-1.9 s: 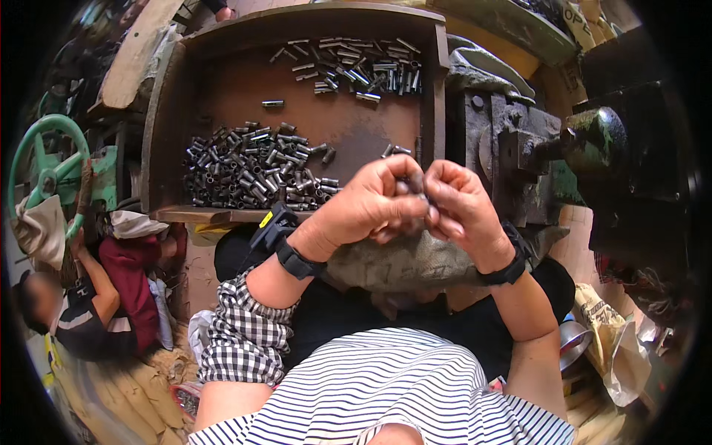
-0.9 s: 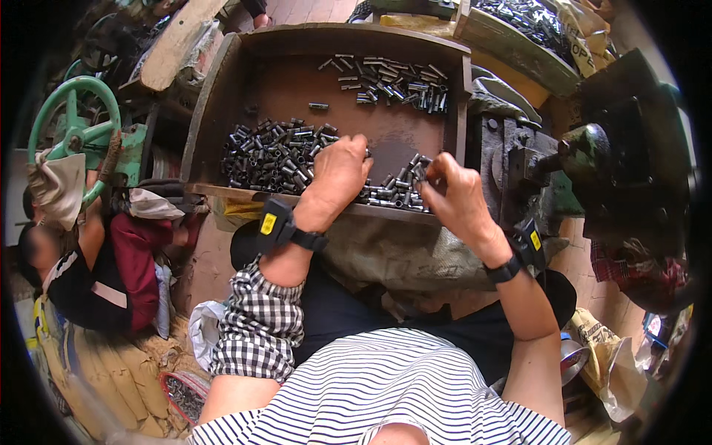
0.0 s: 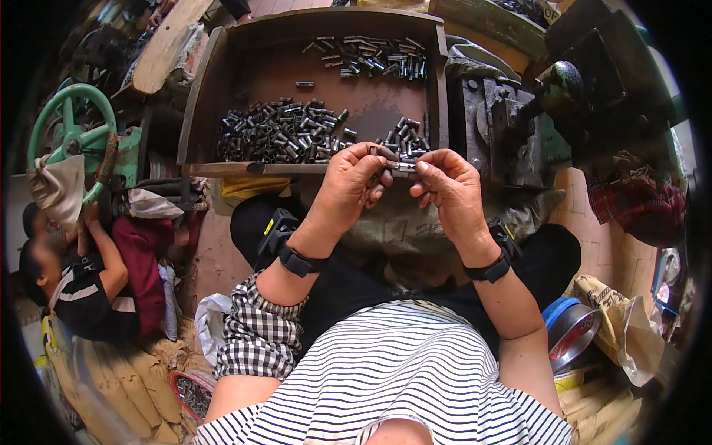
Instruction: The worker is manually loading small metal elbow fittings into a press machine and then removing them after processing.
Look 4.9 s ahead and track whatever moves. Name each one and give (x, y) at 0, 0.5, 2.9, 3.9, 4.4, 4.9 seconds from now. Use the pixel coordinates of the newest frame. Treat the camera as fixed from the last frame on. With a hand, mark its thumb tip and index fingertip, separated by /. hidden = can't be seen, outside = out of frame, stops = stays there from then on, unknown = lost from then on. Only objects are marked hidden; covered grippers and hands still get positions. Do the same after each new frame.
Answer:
press handwheel wrapped in red plaid cloth: (639, 208) (639, 208) hidden hidden (676, 213) (660, 193)
small shiny metal fitting: (405, 166) (411, 183) (491, 118) (492, 119) (490, 119) (417, 122)
left hand: (383, 160)/(388, 158) (394, 176)/(397, 176) (493, 117)/(489, 116) (489, 117)/(488, 115) (490, 118)/(486, 116) (409, 132)/(409, 114)
right hand: (423, 163)/(422, 163) (432, 181)/(433, 180) unknown

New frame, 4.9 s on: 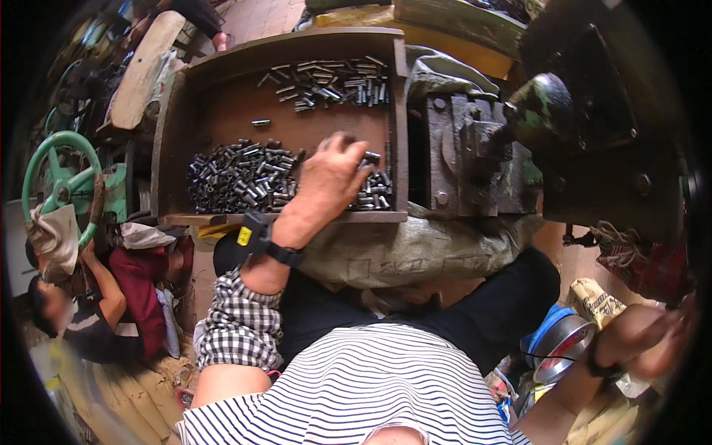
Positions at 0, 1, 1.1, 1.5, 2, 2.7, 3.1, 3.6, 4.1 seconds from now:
handful of shiny metal fittings: (332, 86) (310, 88) (311, 90) (330, 130) (347, 140) stops
small shiny metal fitting: hidden hidden hidden hidden (356, 132) (376, 181) (378, 182) (380, 181) (373, 199)
left hand: (363, 169)/(362, 149) (341, 186)/(343, 174) (340, 186)/(343, 176) (337, 183)/(338, 173) (335, 178)/(335, 172) (361, 175)/(368, 173) (361, 174)/(370, 171) (368, 175)/(374, 177) (372, 217)/(381, 188)

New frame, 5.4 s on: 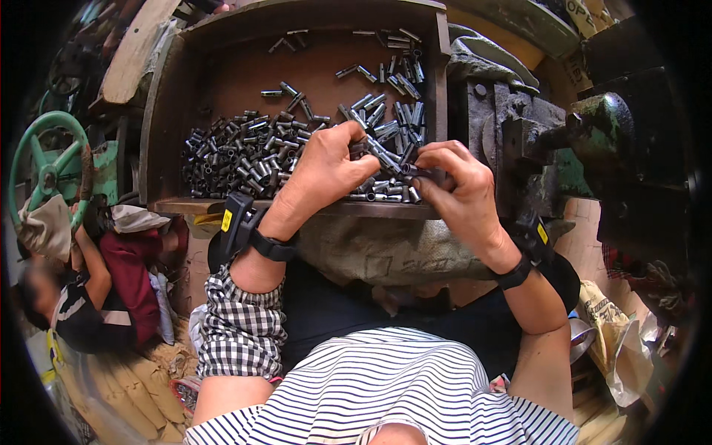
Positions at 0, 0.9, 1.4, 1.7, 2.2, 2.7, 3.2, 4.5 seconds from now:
small shiny metal fitting: (409, 178) (408, 163) (410, 164) (413, 164) (424, 171) (425, 176) (396, 156) hidden
dark metal sleeve: (358, 148) (376, 142) (377, 145) (379, 148) (380, 160) hidden hidden hidden
left hand: (366, 156)/(361, 147) (388, 153)/(396, 151) (392, 154)/(400, 151) (397, 155)/(404, 152) (406, 169)/(410, 162) (399, 188)/(426, 150) (383, 168)/(396, 136) (356, 154)/(349, 142)
right hand: (419, 185)/(419, 171) (427, 167)/(418, 169) (431, 164)/(421, 168) (435, 162)/(424, 165) (444, 163)/(441, 168) (441, 169)/(446, 171) (408, 151)/(413, 153) (417, 188)/(420, 170)

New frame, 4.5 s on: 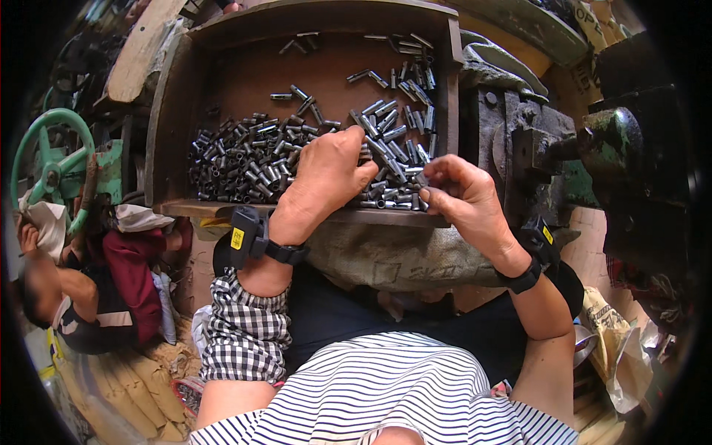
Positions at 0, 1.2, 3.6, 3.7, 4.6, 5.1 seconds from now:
small shiny metal fitting: (423, 184) (421, 168) (511, 147) (514, 146) (515, 145) (520, 149)
dark metal sleeve: hidden (378, 151) (491, 131) (495, 130) (500, 135) (501, 134)
left hand: (365, 160)/(358, 147) (403, 157)/(405, 156) (508, 147)/(504, 142) (513, 147)/(508, 142) (511, 148)/(513, 140) (513, 141)/(509, 145)
right hand: (425, 195)/(429, 177) (441, 167)/(430, 167) unknown

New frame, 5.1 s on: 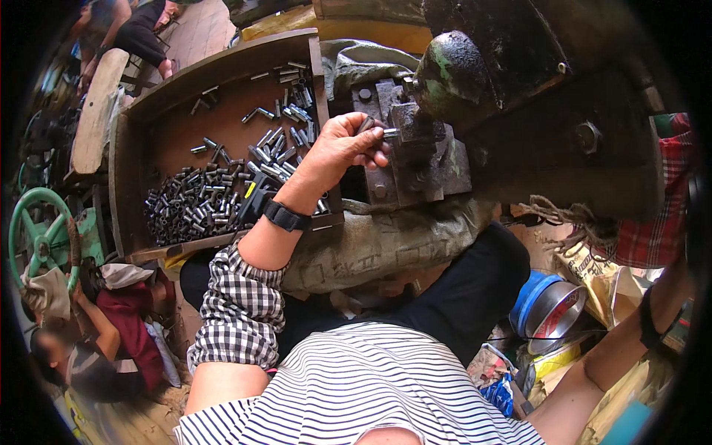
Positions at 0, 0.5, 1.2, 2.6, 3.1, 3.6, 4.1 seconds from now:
press handwheel wrapped in red plaid cloth: hidden (669, 209) (670, 216) (533, 168) stops
small shiny metal fitting: (389, 132) (391, 132) (368, 130) (317, 178) hidden hidden hidden
left hand: (377, 128)/(380, 131) (385, 130)/(387, 130) (376, 137)/(372, 129) (320, 179)/(318, 167) (312, 191)/(311, 176) (312, 178)/(307, 171) (313, 174)/(309, 167)

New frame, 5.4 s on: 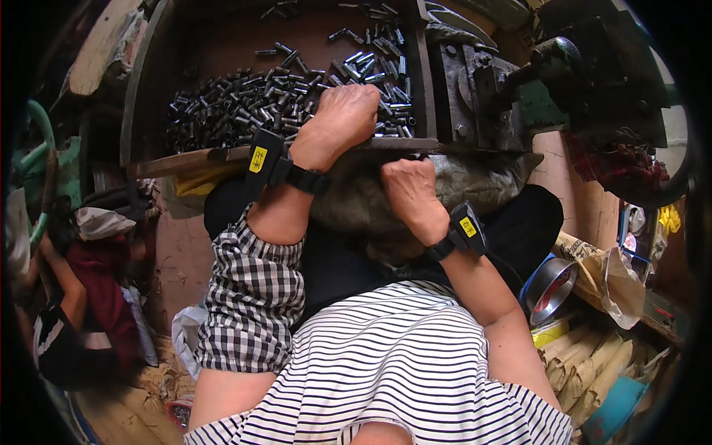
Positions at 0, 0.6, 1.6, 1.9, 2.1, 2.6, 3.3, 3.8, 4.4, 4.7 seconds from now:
small shiny metal fitting: hidden hidden (408, 112) (408, 100) (409, 100) (410, 99) (425, 109) (399, 54) hidden hidden
left hand: (372, 116)/(363, 106) (371, 113)/(362, 103) (388, 93)/(393, 89) (390, 91)/(392, 89) (390, 91)/(393, 91) (395, 89)/(396, 94) (419, 107)/(414, 106) (349, 66)/(351, 53) (341, 107)/(327, 100) (340, 99)/(327, 95)
right hand: (391, 177)/(392, 181) (395, 178)/(394, 179) (421, 112)/(415, 110) (429, 99)/(420, 98) (432, 98)/(423, 97) (432, 98)/(426, 96) (438, 102)/(433, 98) (402, 61)/(402, 50) (387, 71)/(387, 70) (385, 67)/(382, 65)

